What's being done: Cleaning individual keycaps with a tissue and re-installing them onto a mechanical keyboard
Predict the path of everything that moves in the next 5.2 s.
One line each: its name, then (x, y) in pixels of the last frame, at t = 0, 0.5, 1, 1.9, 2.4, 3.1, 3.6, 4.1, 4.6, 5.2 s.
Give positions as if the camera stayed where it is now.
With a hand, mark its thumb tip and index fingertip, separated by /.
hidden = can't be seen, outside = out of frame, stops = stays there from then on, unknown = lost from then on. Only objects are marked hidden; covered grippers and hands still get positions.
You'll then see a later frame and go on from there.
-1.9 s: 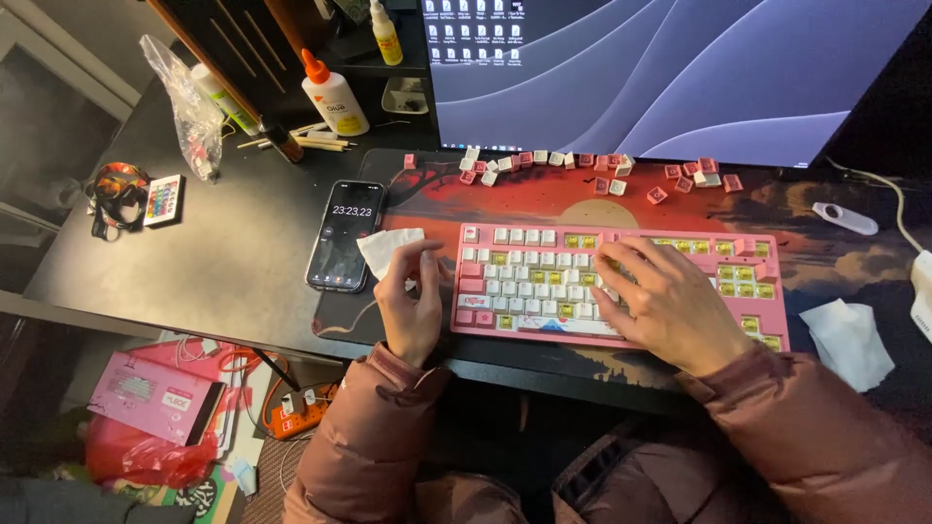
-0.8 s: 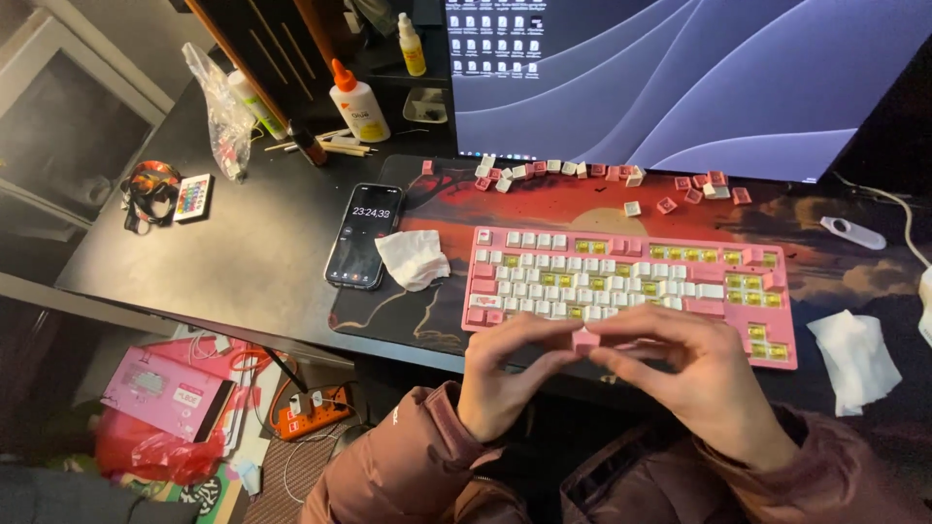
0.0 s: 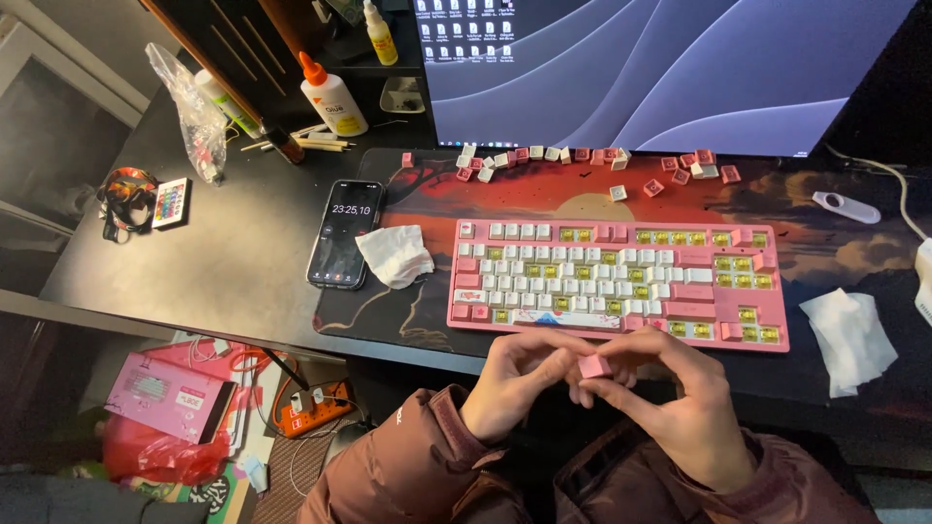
pink keycap: (593, 367) (598, 371) (596, 355) (600, 358) (574, 349) (496, 313) (493, 312) hidden hidden (500, 316)
white keycap: (617, 192) (617, 192) (617, 192) (617, 192) (617, 192) (617, 192) (617, 192) (619, 192) (584, 294) (589, 339)
left hand: (571, 355)/(598, 353) (584, 371)/(603, 357) (584, 356)/(611, 346) (587, 358)/(608, 370) (562, 352)/(583, 351) (383, 301)/(416, 314) (403, 307)/(433, 321) (497, 339)/(514, 328) (576, 324)/(558, 278) (583, 349)/(584, 328)
right hand: (591, 384)/(601, 354) (595, 382)/(613, 363) (789, 323)/(808, 303) (683, 362)/(675, 343) (565, 369)/(576, 336) (502, 320)/(500, 316) (490, 331)/(493, 317) (614, 201)/(628, 183) (597, 313)/(586, 270) (600, 364)/(611, 333)

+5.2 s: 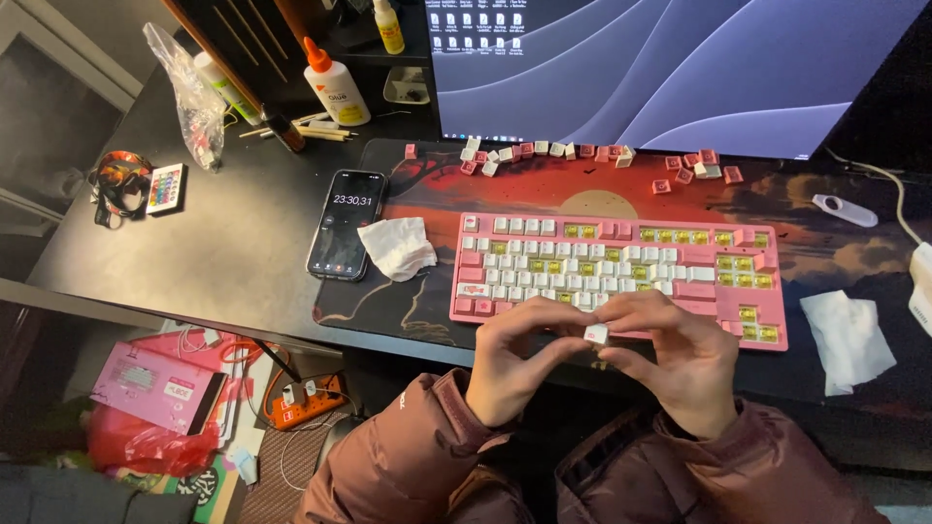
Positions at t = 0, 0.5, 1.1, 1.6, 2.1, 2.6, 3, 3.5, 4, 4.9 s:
white keycap: (596, 333) (601, 350) (598, 353) (606, 364) (597, 368) hidden hidden hidden (560, 327) (414, 248)
crumpled white tissue: (398, 247) (398, 247) (398, 247) (398, 247) (398, 247) (398, 247) (398, 247) (398, 247) (398, 247) (456, 219)
white wet wipe: (846, 339) (846, 339) (843, 336) (794, 345) (597, 353) (587, 349) (589, 351) (600, 363) (850, 310) (863, 349)
left hand: (588, 343)/(590, 322) (589, 357)/(612, 343) (582, 355)/(610, 344) (594, 366)/(601, 368) (588, 368)/(592, 362) (591, 372)/(589, 366) (588, 371)/(587, 367) (589, 373)/(590, 372) (550, 327)/(548, 344) (408, 250)/(419, 253)
right hand: (603, 358)/(616, 328) (612, 361)/(622, 355) (832, 375)/(843, 376) (825, 370)/(833, 363) (610, 374)/(614, 357) (602, 368)/(610, 370) (600, 372)/(606, 365) (607, 371)/(608, 366) (856, 332)/(868, 294) (459, 250)/(465, 246)

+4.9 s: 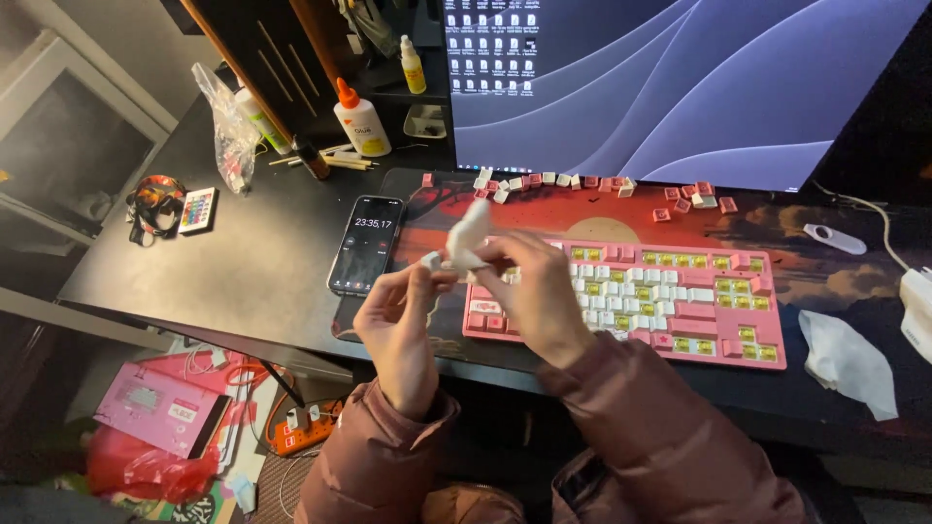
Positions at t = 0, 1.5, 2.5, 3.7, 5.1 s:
white keycap: (431, 262) hidden (372, 253) (574, 313) (573, 313)
crumpled white tissue: (467, 239) (473, 278) (411, 253) (431, 252) (431, 252)
left hand: (424, 264)/(434, 268) (481, 316)/(472, 320) (362, 257)/(376, 261) (454, 262)/(470, 279) (446, 283)/(453, 291)
right hand: (470, 267)/(476, 263) (492, 307)/(492, 296) (431, 278)/(423, 272) (583, 325)/(580, 317) (659, 217)/(647, 205)

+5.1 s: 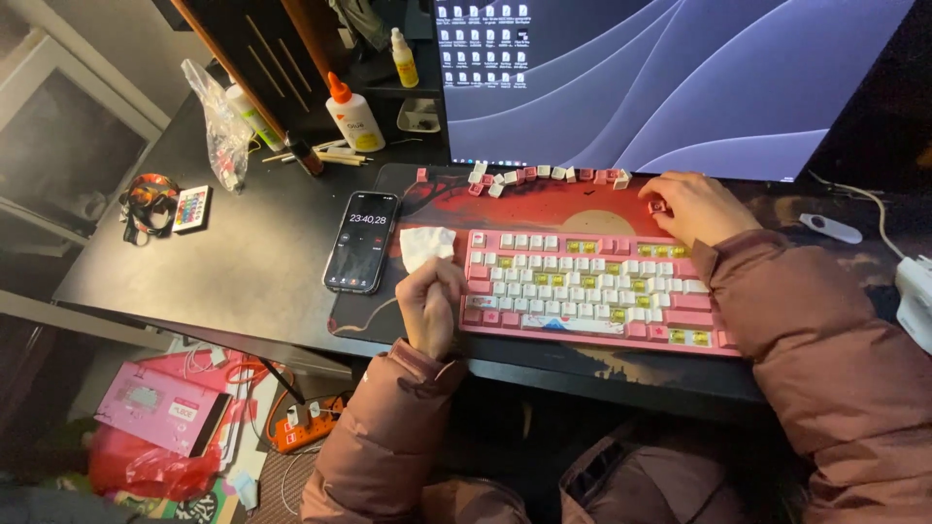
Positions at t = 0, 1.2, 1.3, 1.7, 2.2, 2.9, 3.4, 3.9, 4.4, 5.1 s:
pink keycap: (658, 207) (588, 352) (588, 350) (594, 348) (597, 347) (626, 355) (723, 289) stops
left hand: (442, 280)/(449, 288) (581, 366)/(593, 357) (582, 364)/(593, 353) (584, 350)/(589, 374) (585, 350)/(586, 381) (603, 360)/(624, 366) (543, 310)/(567, 320) (528, 297)/(550, 307) (509, 281)/(531, 293) (497, 276)/(519, 281)
right hand: (656, 210)/(643, 199) (597, 375)/(588, 323) (596, 376)/(587, 323) (607, 370)/(587, 338) (635, 374)/(635, 352) (636, 371)/(633, 350) (725, 299)/(727, 280) (723, 300)/(720, 284) (728, 300)/(722, 296) (709, 191)/(708, 182)

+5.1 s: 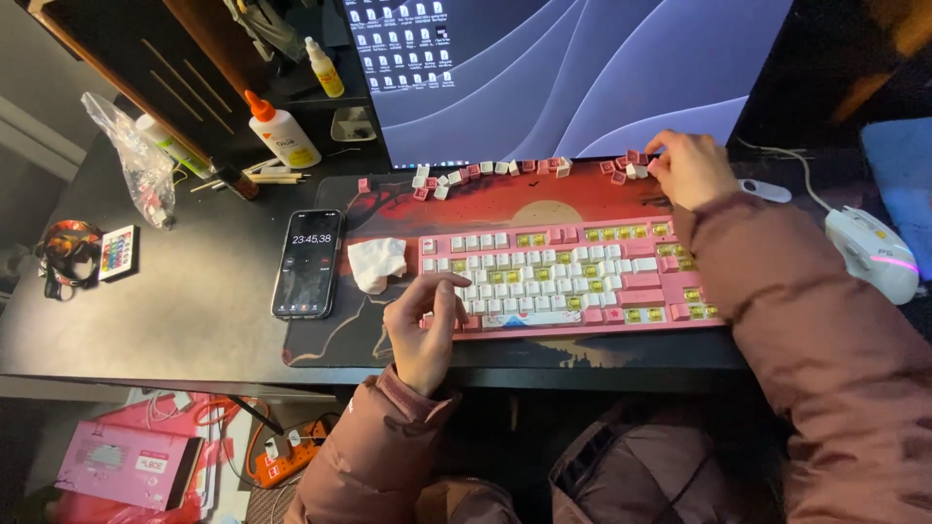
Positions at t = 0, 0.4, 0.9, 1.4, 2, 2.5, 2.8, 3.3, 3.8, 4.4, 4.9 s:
pink keycap: (657, 163) (569, 303) (562, 341) (569, 347) (628, 307) stops
white keycap: (641, 172) (641, 172) (641, 172) (641, 172) (641, 172) (641, 172) (641, 172) (641, 172) (626, 173) (607, 211) (605, 190)
left hand: (446, 279)/(470, 281) (532, 329)/(547, 306) (549, 346)/(571, 339) (557, 349)/(572, 356) (477, 297)/(497, 300) (467, 295)/(487, 301) (466, 295)/(486, 300) (466, 290)/(485, 296) (558, 350)/(565, 344) (629, 362)/(646, 313) (616, 385)/(611, 374)
right hand: (649, 165)/(647, 157) (581, 323)/(570, 287) (561, 356)/(579, 345) (578, 358)/(569, 334) (636, 321)/(633, 304) (638, 322)/(633, 306) (638, 326)/(632, 311) (647, 220)/(631, 208) (624, 179)/(616, 171) (645, 217)/(630, 178) (600, 196)/(601, 194)

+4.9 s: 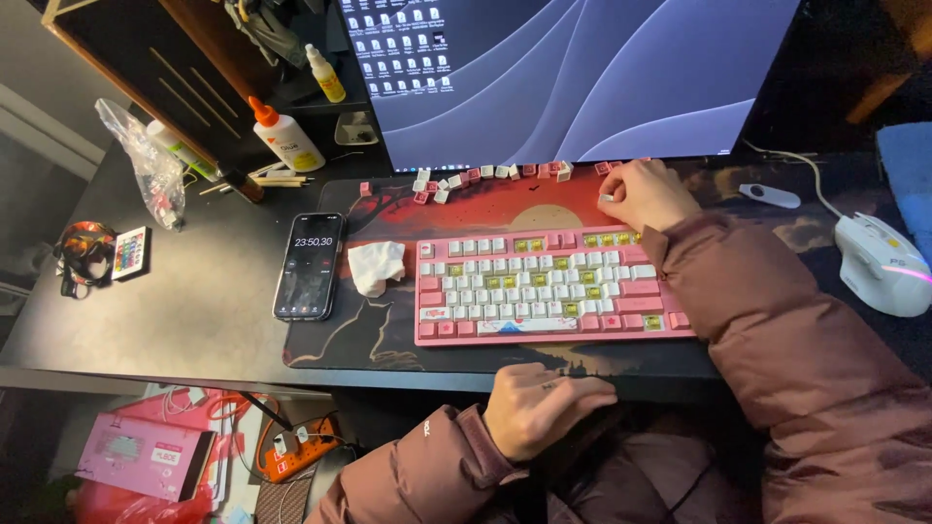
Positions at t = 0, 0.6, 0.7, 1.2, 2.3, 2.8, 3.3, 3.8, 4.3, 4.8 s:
white wet wipe: (778, 317) (778, 317) (778, 317) (778, 317) (543, 373) (544, 375) (543, 379) (544, 383) (787, 297) (770, 302)
white keycap: (607, 196) (554, 357) (554, 360) (558, 352) (555, 349) hidden hidden hidden (523, 329) (486, 339)
left hand: (610, 397)/(606, 386) (530, 353)/(544, 339) (535, 353)/(555, 341) (544, 352)/(553, 360) (548, 360)/(551, 357) (544, 362)/(547, 358) (543, 360)/(546, 360) (546, 360)/(552, 355) (512, 330)/(524, 345) (470, 341)/(486, 345)
right hand: (602, 202)/(603, 201) (565, 373)/(553, 349) (562, 376)/(553, 352) (615, 348)/(606, 306) (566, 356)/(570, 346) (564, 361)/(571, 360) (567, 356)/(570, 357) (568, 363)/(570, 354) (797, 295)/(804, 275) (402, 301)/(372, 275)

